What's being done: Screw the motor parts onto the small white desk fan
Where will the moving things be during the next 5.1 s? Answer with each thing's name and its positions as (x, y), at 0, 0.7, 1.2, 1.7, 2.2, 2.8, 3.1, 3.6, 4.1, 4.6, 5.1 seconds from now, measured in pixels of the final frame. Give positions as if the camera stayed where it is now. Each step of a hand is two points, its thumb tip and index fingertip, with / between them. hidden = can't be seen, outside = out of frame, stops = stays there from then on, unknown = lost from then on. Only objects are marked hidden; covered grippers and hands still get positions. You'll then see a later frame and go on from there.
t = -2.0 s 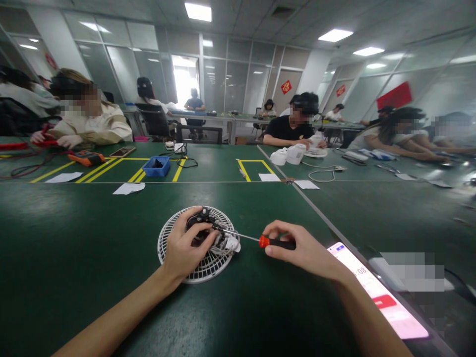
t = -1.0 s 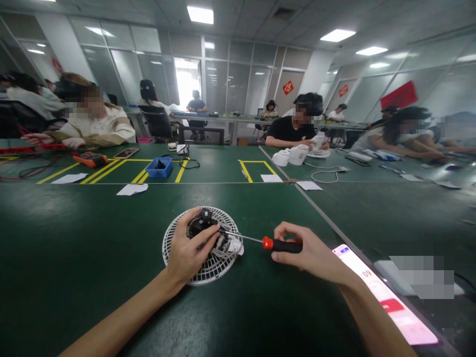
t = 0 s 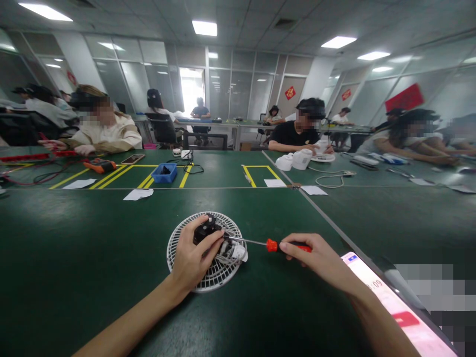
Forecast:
red and black screwdriver: (272, 246) (272, 247) (271, 250) (271, 253) (269, 256) (270, 256) (270, 255) (270, 256) (270, 253) stops
right hand: (278, 243)/(278, 248) (280, 239)/(286, 258) (279, 249)/(283, 261) (276, 254)/(283, 257) (274, 245)/(279, 272) (270, 250)/(273, 266) (269, 265)/(271, 259) (271, 268)/(269, 240) (271, 249)/(274, 255) (273, 251)/(276, 253) (273, 248)/(271, 247)

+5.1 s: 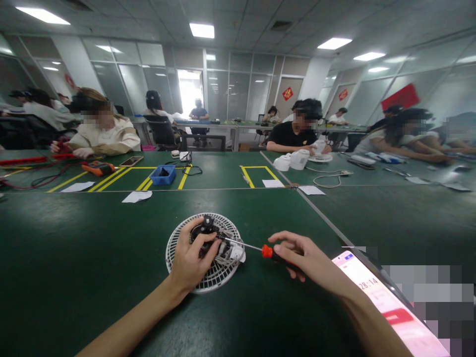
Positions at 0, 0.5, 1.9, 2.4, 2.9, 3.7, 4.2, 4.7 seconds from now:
right hand: (270, 248)/(269, 247) (268, 255)/(271, 256) (277, 254)/(273, 253) (278, 231)/(274, 237) (272, 240)/(267, 245) (272, 241)/(271, 243) (277, 238)/(273, 238) (276, 248)/(278, 236)

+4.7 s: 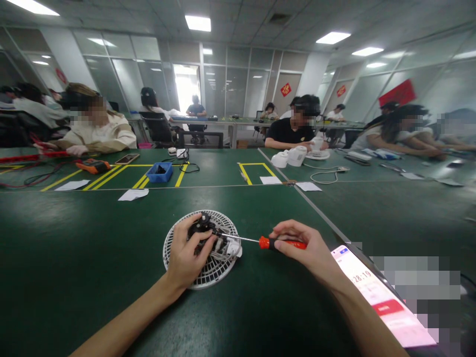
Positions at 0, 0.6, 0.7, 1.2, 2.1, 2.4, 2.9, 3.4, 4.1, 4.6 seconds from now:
right hand: (273, 243)/(275, 232) (271, 241)/(262, 241) (271, 247)/(265, 240) (270, 238)/(263, 240) (268, 251)/(269, 240) (270, 238)/(263, 242) (270, 240)/(267, 238) (269, 250)/(270, 238) (269, 246)/(268, 240) (272, 245)/(274, 238)

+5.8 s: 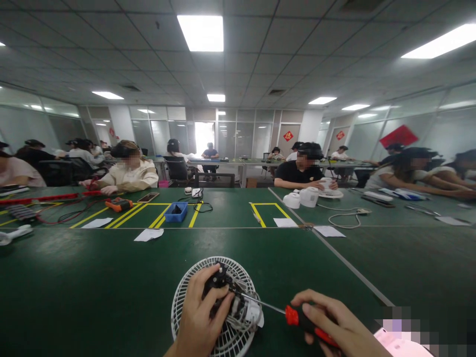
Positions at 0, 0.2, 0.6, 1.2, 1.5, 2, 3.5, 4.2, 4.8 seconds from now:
right hand: (296, 301)/(288, 305) (296, 308)/(292, 303) (298, 315)/(293, 304) (300, 320)/(297, 305) (298, 301)/(287, 302) (298, 316)/(297, 301) (297, 309)/(286, 299) (298, 324)/(293, 304) (298, 315)/(292, 302)

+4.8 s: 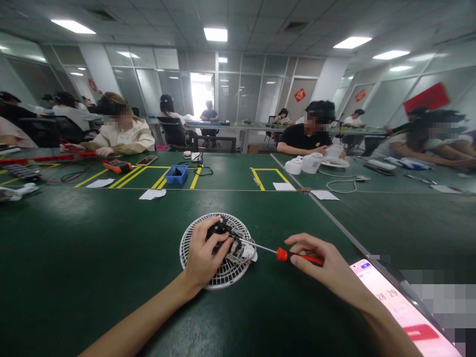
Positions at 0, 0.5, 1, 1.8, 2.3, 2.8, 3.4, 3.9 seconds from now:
red and black screwdriver: (283, 255) (282, 255) (282, 256) (286, 250) (297, 232) (298, 260) (272, 264) (271, 261)
left hand: (227, 238)/(227, 236) (228, 238)/(227, 236) (227, 239)/(227, 236) (228, 239)/(227, 236) (228, 239)/(219, 223) (228, 238)/(218, 218) (225, 238)/(214, 217) (207, 239)/(202, 219)
right hand: (289, 254)/(284, 246) (287, 262)/(283, 252) (287, 266)/(284, 251) (293, 253)/(290, 247) (311, 227)/(322, 221) (299, 229)/(296, 229) (257, 246)/(258, 228) (283, 226)/(279, 225)

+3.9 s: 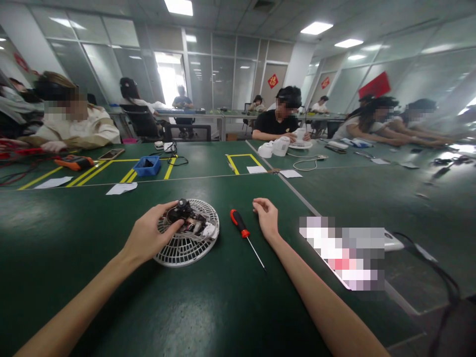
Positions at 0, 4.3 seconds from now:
red and black screwdriver: (245, 233) (244, 222)
white fan grille with black motor assembly: (184, 232) outside
left hand: (181, 221)/(176, 203) (109, 235)/(101, 236)
right hand: (253, 202)/(250, 202) (241, 222)/(240, 215)

